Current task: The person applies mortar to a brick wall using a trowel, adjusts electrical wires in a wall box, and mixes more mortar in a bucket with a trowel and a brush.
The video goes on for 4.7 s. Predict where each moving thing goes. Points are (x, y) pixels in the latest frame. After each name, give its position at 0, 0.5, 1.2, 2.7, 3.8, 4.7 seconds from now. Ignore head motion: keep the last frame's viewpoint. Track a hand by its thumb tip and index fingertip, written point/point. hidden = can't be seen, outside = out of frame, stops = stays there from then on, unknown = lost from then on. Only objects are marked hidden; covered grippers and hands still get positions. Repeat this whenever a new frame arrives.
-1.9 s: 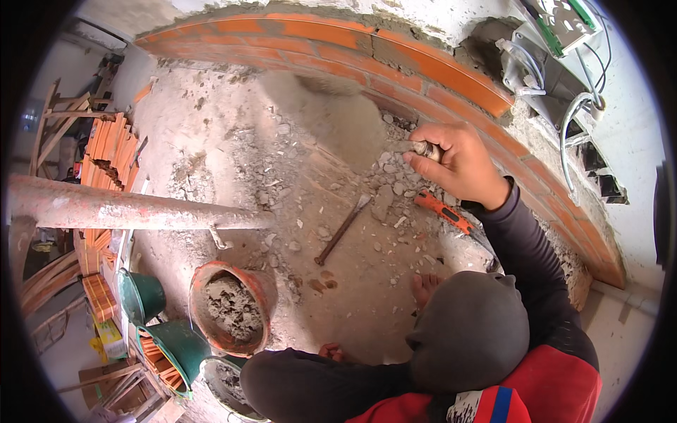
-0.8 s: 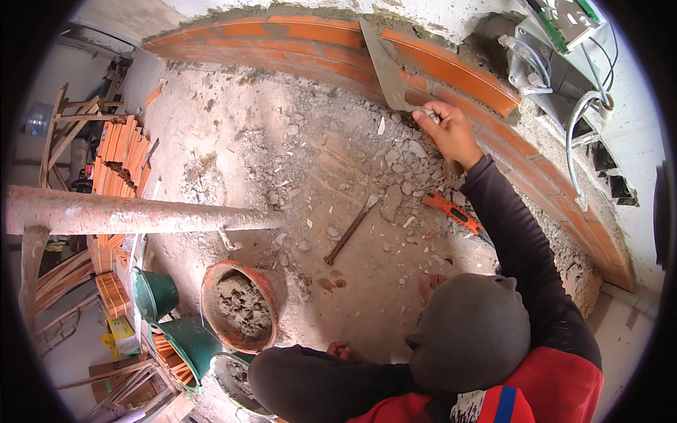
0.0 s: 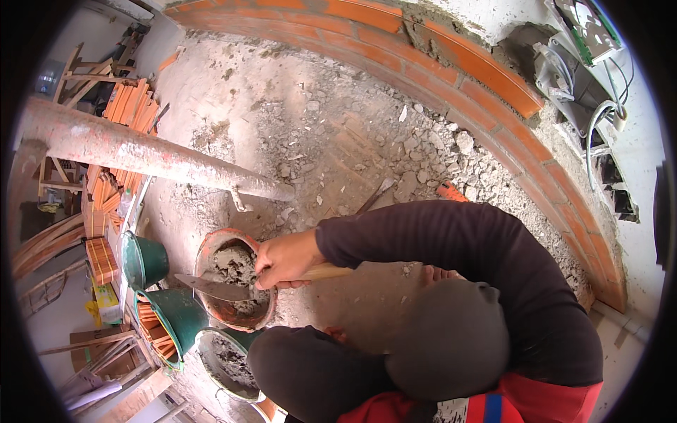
masonry trowel with wooden handle: (239, 292) (456, 120) (445, 112) (443, 86) (374, 232) (448, 42)
left hand: (341, 335)/(337, 330) (346, 337)/(345, 329) (347, 334)/(346, 329) (349, 332)/(351, 325) (364, 327)/(362, 323) (439, 259)/(446, 271)
right hand: (253, 290)/(280, 290) (464, 175)/(467, 164) (465, 140)/(475, 152) (465, 123)/(475, 123) (407, 248)/(405, 253) (484, 57)/(512, 72)

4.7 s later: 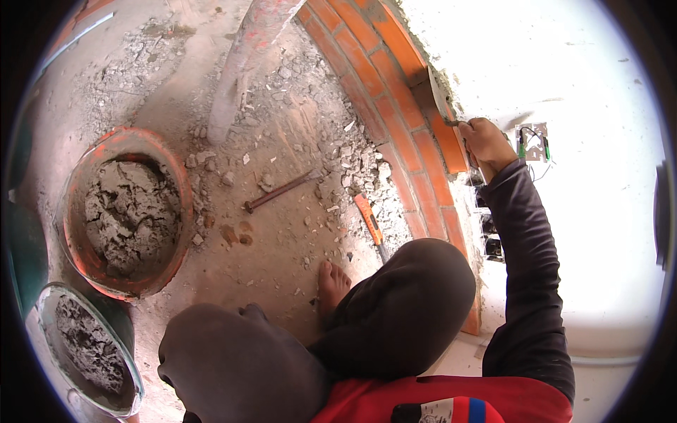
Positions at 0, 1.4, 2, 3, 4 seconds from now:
masonry trowel with wooden handle: (442, 106) (346, 170) (317, 94) (331, 81) (396, 127)
left hand: (323, 264)/(330, 276) (214, 319)/(215, 322) (211, 329)/(206, 323) (217, 341)/(206, 330) (263, 282)/(262, 266)
right hand: (459, 128)/(466, 145) (382, 208)/(381, 200) (354, 95)/(348, 90) (353, 116)/(353, 109) (376, 153)/(373, 158)

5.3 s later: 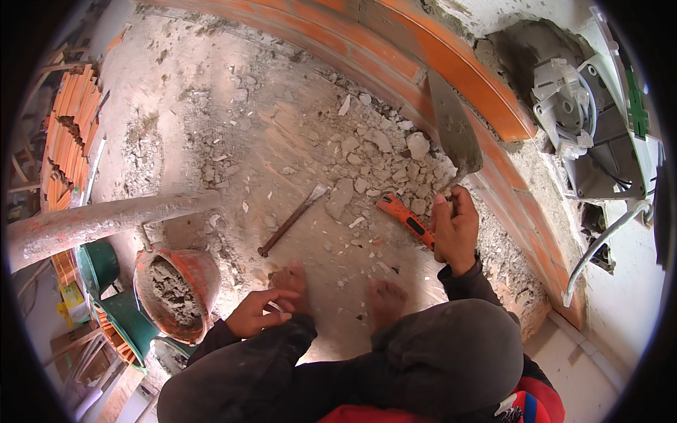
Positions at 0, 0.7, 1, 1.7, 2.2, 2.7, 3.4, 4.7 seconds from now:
masonry trowel with wooden handle: (461, 146) (440, 154) (386, 86) (379, 62) (351, 52) (370, 88) (416, 177) (332, 180)
left hand: (288, 318)/(296, 299) (287, 295)/(291, 276) (287, 242)/(290, 225) (290, 246)/(294, 232) (298, 241)/(301, 228) (300, 242)/(303, 228) (297, 242)/(308, 226) (241, 387)/(276, 385)
right hand: (437, 198)/(441, 197) (429, 211)/(438, 209) (388, 144)/(397, 139) (376, 123)/(382, 126) (351, 107)/(360, 105) (373, 150)/(381, 153) (419, 236)/(429, 236) (363, 251)/(362, 243)

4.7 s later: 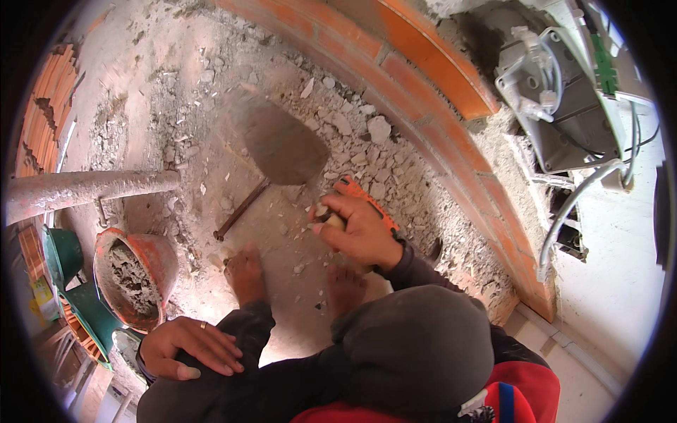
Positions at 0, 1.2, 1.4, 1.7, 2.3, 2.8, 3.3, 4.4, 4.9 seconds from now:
masonry trowel with wooden handle: (291, 157) (217, 248) (193, 251) (236, 238) (207, 277) (294, 257) (214, 209) (166, 242) (143, 255)
left hand: (193, 372)/(229, 371) outside outside outside (153, 415)/(177, 417) (162, 408)/(190, 415) (164, 420)/outside (166, 414)/(190, 418) outside
right hand: (320, 230)/(319, 223) (248, 291)/(234, 275) (221, 288)/(203, 275) (254, 269)/(242, 260) (222, 308)/(248, 315) (312, 323)/(327, 320) (207, 311)/(195, 292) (172, 296)/(169, 280) (163, 285)/(158, 270)

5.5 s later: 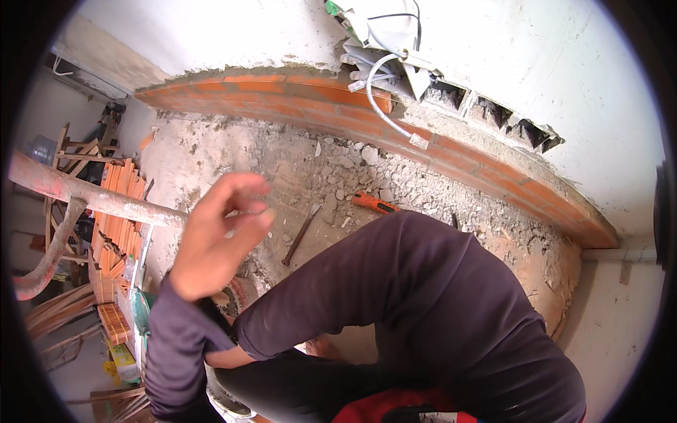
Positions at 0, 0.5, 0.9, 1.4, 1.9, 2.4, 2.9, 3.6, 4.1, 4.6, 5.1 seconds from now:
left hand: (282, 213)/(277, 182) (404, 130)/(357, 99) (429, 105)/(365, 77) (430, 100)/(371, 68) (433, 99)/(375, 70) (441, 105)/(380, 82) (410, 99)/(363, 73) (396, 94)/(369, 66) (371, 104)/(350, 76) (367, 182)/(366, 163) (369, 204)/(370, 192)
right hand: (229, 343)/(219, 337) (261, 400)/(247, 396) (288, 379)/(275, 377) (309, 379)/(295, 376) (311, 377)/(300, 374) (308, 365)/(300, 360) (307, 360)/(301, 355) (294, 364)/(292, 359) (350, 294)/(352, 276) (408, 278)/(400, 266) (417, 243)/(413, 235)

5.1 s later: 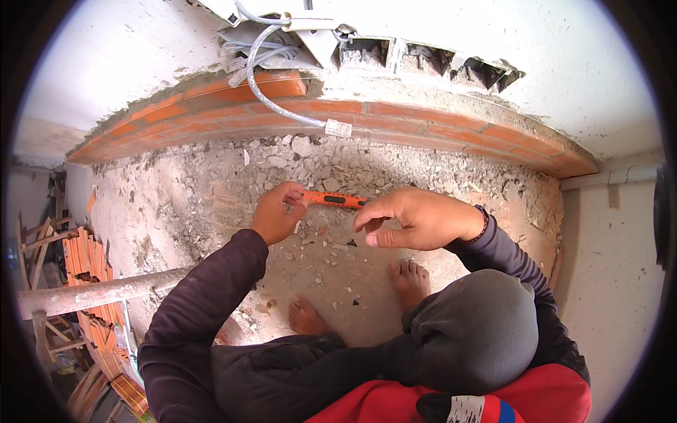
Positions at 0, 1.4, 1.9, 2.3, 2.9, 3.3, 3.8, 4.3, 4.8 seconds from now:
gray electrical box with cables: (286, 44) (286, 44) (286, 44) (286, 44) (273, 33) (269, 31) (247, 24) (253, 17) (254, 27)
left hand: (305, 205)/(302, 190) (357, 208)/(352, 211) (348, 187)/(327, 197) (325, 101)/(258, 81) (342, 61)/(282, 62) (335, 58)/(280, 63) (327, 45)/(283, 48) (325, 36)/(302, 35) (329, 34)/(287, 29)
right hand: (369, 244)/(362, 232) (337, 249)/(340, 247) (343, 223)/(355, 229) (374, 153)/(390, 167) (374, 165)/(387, 177) (375, 167)/(390, 179) (374, 119)/(385, 131) (334, 54)/(347, 24) (320, 16)/outside

